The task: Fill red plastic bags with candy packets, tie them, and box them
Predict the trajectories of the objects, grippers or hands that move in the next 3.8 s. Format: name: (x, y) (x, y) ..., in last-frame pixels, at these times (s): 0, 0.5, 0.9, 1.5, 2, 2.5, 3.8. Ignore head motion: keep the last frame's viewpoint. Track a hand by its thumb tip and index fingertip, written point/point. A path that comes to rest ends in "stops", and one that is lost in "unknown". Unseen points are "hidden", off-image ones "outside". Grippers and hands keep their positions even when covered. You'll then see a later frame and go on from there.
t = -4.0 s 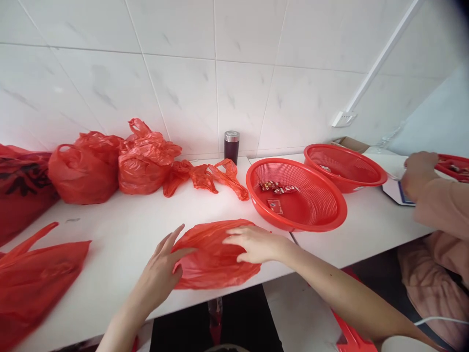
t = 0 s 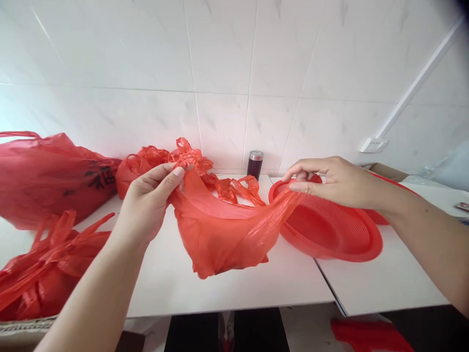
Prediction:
red plastic bag: (229, 233) (221, 222) (196, 259) (200, 228) (202, 254) (214, 236) (218, 236)
left hand: (181, 170)/(184, 183) (218, 186)/(224, 173) (214, 188)/(206, 202) (198, 217)/(207, 212) (197, 210)/(209, 211) (179, 215)/(197, 219) (196, 219)/(207, 225)
right hand: (290, 187)/(284, 185) (238, 173)/(227, 167) (214, 189)/(205, 178) (214, 188)/(206, 183) (212, 208)/(211, 215) (224, 210)/(229, 211) (235, 218)/(232, 218)

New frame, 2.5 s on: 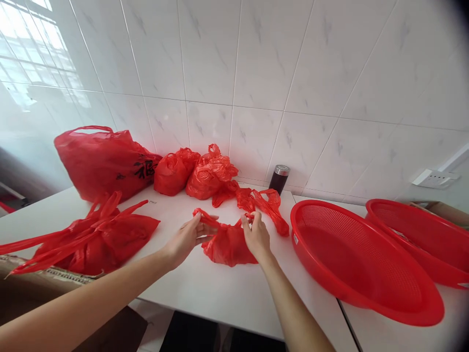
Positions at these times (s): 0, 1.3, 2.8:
red plastic bag: (229, 242) (232, 244) (129, 248)
left hand: (203, 214)/(217, 221) (216, 221)/(224, 229) (142, 227)/(144, 214)
right hand: (243, 218)/(247, 220) (252, 229)/(249, 228) (248, 230)/(248, 233)

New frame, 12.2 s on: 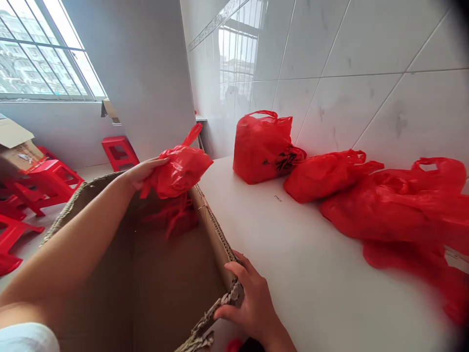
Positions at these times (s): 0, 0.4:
tied red bag of candy: (180, 170) (181, 232)
left hand: (170, 160)/(177, 165) (184, 222)/(185, 224)

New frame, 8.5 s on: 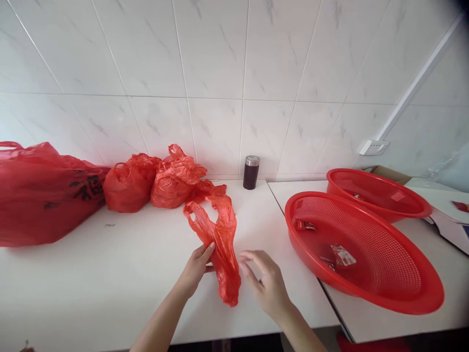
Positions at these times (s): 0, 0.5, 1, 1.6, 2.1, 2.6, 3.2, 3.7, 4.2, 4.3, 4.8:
red plastic bag: (220, 244) (201, 269) (207, 269) (210, 269) (211, 259) (212, 249) (230, 258) (247, 286) (249, 294) (248, 289) (249, 279)
dark red candy packet: (306, 226) (306, 226) (306, 226) (306, 226) (306, 226) (306, 226) (306, 226) (306, 226) (296, 213) (297, 212) (247, 271)
left hand: (217, 242)/(225, 250) (188, 242)/(193, 239) (183, 251)/(177, 247) (206, 267)/(206, 271) (187, 270)/(187, 263) (183, 241)/(193, 231) (198, 264)/(213, 239) (212, 287)/(221, 256) (209, 298)/(219, 262) (213, 292)/(220, 257) (221, 284)/(222, 247)
right hand: (243, 265)/(236, 256) (243, 254)/(240, 261) (241, 264)/(235, 267) (234, 268)/(234, 267) (242, 246)/(240, 243) (242, 263)/(236, 260) (244, 282)/(229, 252) (296, 246)/(295, 242) (298, 224)/(292, 217) (298, 217)/(291, 213) (269, 228)/(258, 220)

